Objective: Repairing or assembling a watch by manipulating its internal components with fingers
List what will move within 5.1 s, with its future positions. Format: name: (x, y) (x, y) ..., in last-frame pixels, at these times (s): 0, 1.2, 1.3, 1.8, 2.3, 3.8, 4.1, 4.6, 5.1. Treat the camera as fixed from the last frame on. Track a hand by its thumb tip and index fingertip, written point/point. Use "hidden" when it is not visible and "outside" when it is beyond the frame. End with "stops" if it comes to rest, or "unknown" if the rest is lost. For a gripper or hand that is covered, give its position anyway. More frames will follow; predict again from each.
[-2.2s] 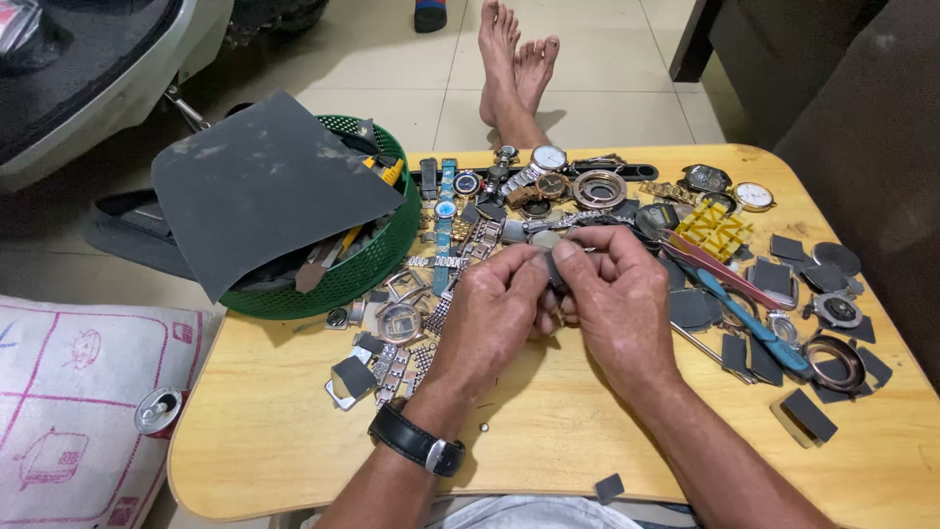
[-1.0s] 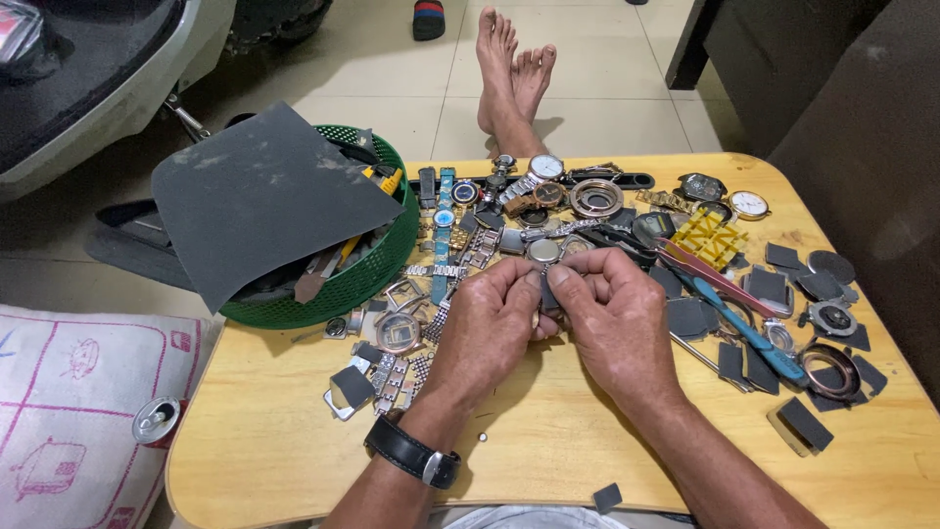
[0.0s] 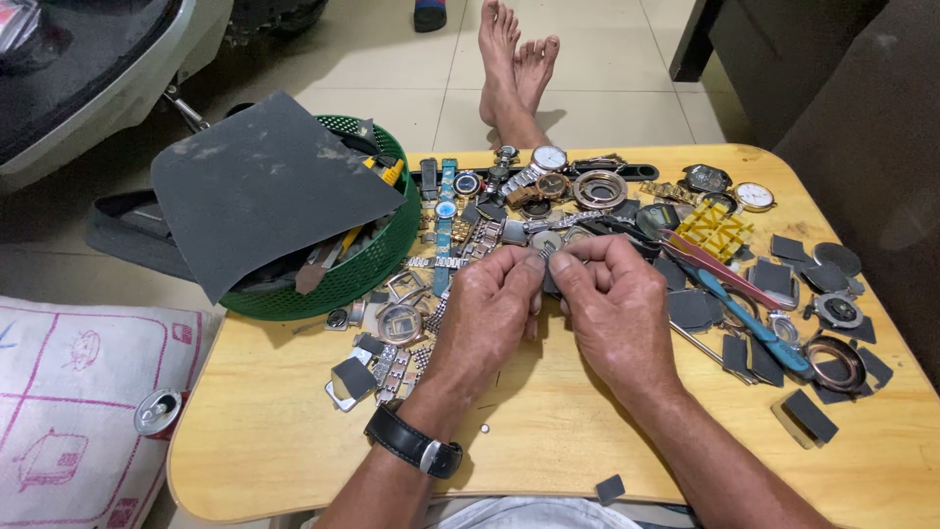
watch with silver metal link band: (545, 257) (562, 284) (551, 292) (560, 286) stops
left hand: (530, 264)/(551, 277) (547, 277)/(567, 285) (532, 268)/(555, 277) (542, 275)/(563, 289) (542, 278)/(562, 288) (545, 282)/(565, 293) (546, 281)/(568, 292) (537, 273)/(561, 281) (536, 272)/(562, 282)

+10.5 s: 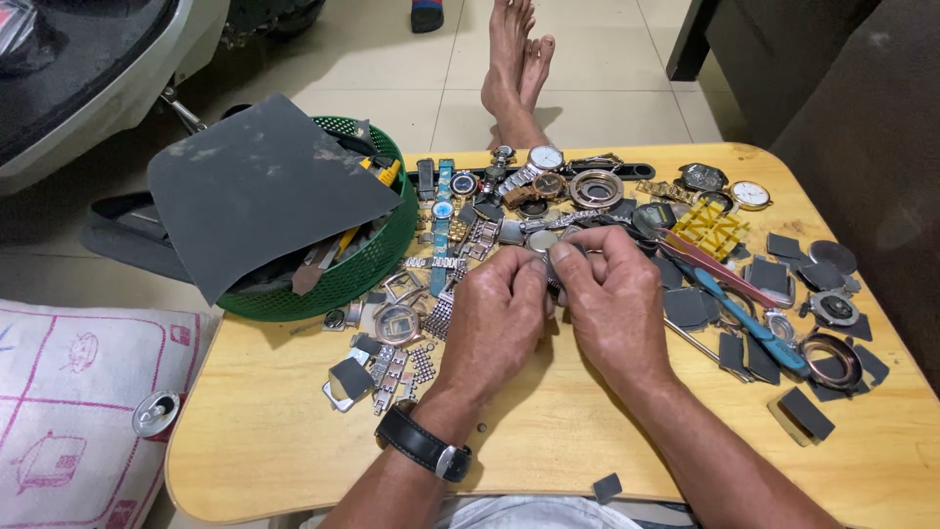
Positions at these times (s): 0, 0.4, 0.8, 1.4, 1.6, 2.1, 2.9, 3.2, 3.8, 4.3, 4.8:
watch with silver metal link band: (549, 276) (556, 286) (549, 272) (550, 268) (558, 285) (555, 289) (551, 295) (582, 252) (565, 275) (571, 247) (568, 284)
small dark gray sandpaper piece: (552, 269) (556, 269) (552, 267) (559, 270) (580, 252) (570, 255) (547, 275) (554, 276) (558, 270) (551, 281) (572, 260)
left hand: (534, 267)/(557, 280) (536, 271)/(560, 279) (533, 268)/(555, 280) (535, 269)/(557, 282) (543, 272)/(563, 284) (541, 274)/(567, 270) (534, 275)/(558, 281) (546, 288)/(573, 286) (545, 284)/(568, 293) (545, 286)/(568, 295) (572, 301)/(578, 303)
right hand: (560, 252)/(563, 247) (563, 250)/(561, 244) (560, 250)/(562, 248) (565, 247)/(564, 246) (564, 250)/(568, 243) (547, 259)/(559, 224) (540, 263)/(538, 244) (554, 252)/(565, 223) (567, 245)/(578, 222) (545, 256)/(561, 223) (586, 233)/(597, 222)

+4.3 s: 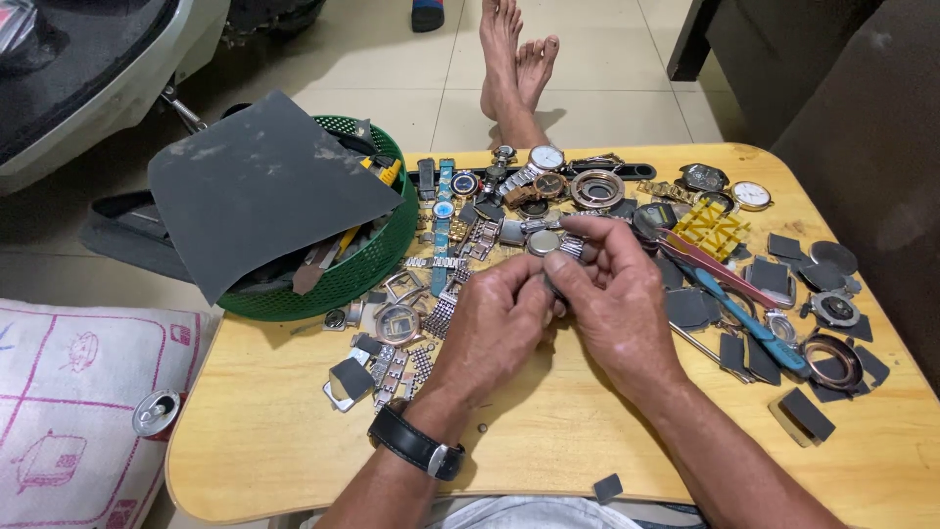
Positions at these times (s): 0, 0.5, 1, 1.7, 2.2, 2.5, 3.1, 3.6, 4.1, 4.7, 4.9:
watch with silver metal link band: (573, 248) (569, 285) (569, 280) (553, 271) (575, 257) (564, 268) (578, 250) (585, 251) (583, 249) (545, 282) (568, 244)
small dark gray sandpaper piece: (552, 282) (573, 261) (567, 255) (562, 264) (549, 278) (559, 275) (569, 274) (555, 284) (555, 276) (557, 266) (556, 265)
left hand: (546, 287)/(569, 296) (573, 302)/(579, 304) (564, 292)/(577, 293) (544, 278)/(561, 282) (549, 277)/(563, 285) (548, 280)/(567, 287) (559, 292)/(583, 298) (551, 285)/(574, 293) (550, 290)/(573, 300) stops
right hand: (547, 257)/(562, 224) (587, 234)/(598, 223) (574, 241)/(577, 228) (559, 247)/(561, 239) (550, 261)/(567, 227) (562, 250)/(582, 227) (579, 238)/(600, 224) (557, 258)/(581, 225) (557, 253)/(585, 218) (559, 249)/(587, 212) (552, 257)/(582, 215)

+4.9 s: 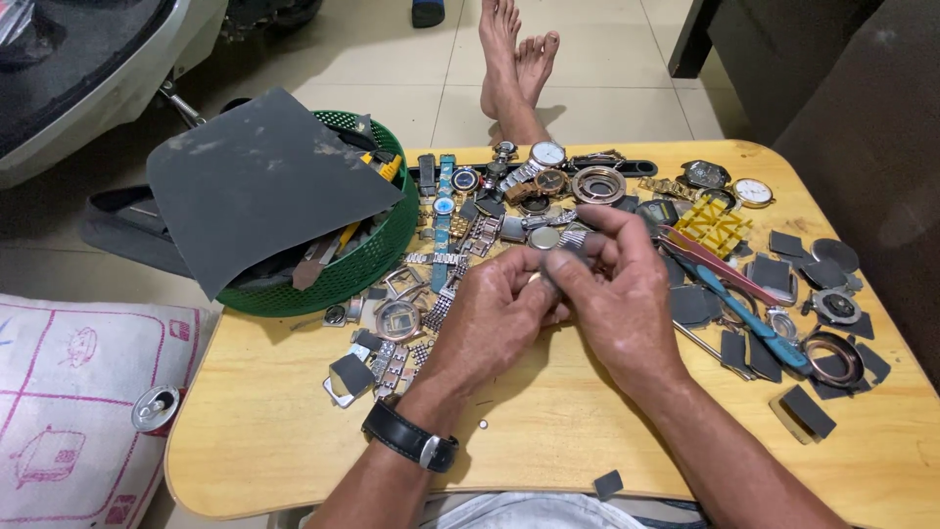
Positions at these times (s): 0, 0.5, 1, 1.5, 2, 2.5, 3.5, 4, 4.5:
watch with silver metal link band: (570, 240) (551, 279) (559, 280) (569, 288) (558, 275) (563, 270) (587, 246) (581, 246) (576, 248)
small dark gray sandpaper piece: (558, 260) (582, 251) (575, 258) (576, 256) (564, 272) (565, 264) (557, 278) (553, 280) (549, 278)
left hand: (552, 289)/(568, 276) (562, 290)/(576, 282) (559, 293)/(579, 287) (577, 303)/(587, 303) (560, 297)/(569, 302) (558, 300)/(576, 300) (558, 287)/(576, 303) (557, 275)/(578, 298) (544, 269)/(566, 285)
right hand: (554, 252)/(585, 210) (567, 245)/(585, 216) (560, 254)/(585, 225) (589, 233)/(594, 218) (564, 249)/(590, 212) (570, 244)/(594, 217) (553, 259)/(584, 219) stops

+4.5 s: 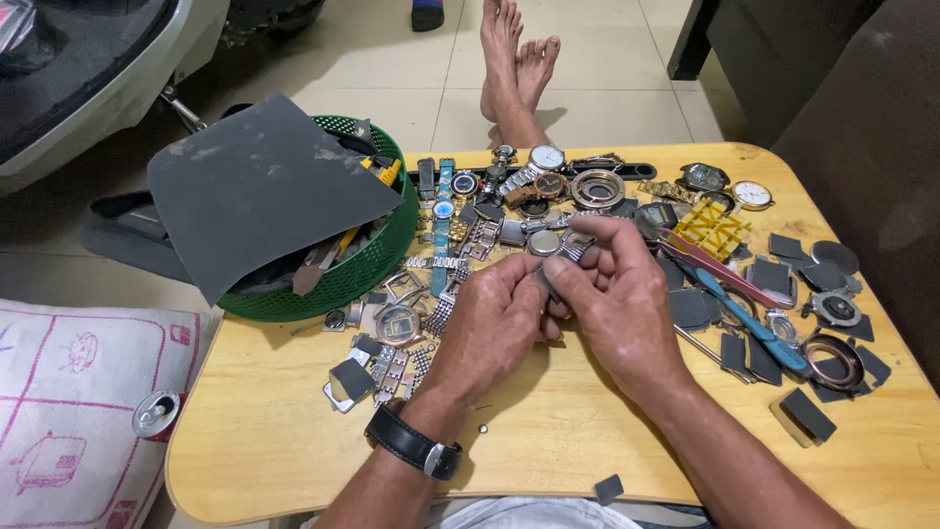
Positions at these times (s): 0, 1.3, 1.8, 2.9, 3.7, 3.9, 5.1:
watch with silver metal link band: (574, 251) (559, 295) (557, 274) (555, 273) (545, 275) (537, 280) (525, 279)
small dark gray sandpaper piece: (548, 281) (552, 274) (561, 263) hidden (555, 275) (549, 279) (547, 280)
left hand: (543, 272)/(564, 288) (542, 277)/(567, 286) (543, 278)/(568, 288) (538, 280)/(559, 281) (531, 280)/(556, 283) (526, 277)/(551, 279) (540, 278)/(544, 250)
right hand: (550, 263)/(572, 225) (560, 251)/(562, 235) (579, 249)/(582, 233) (574, 248)/(588, 228) (561, 252)/(568, 241) stops

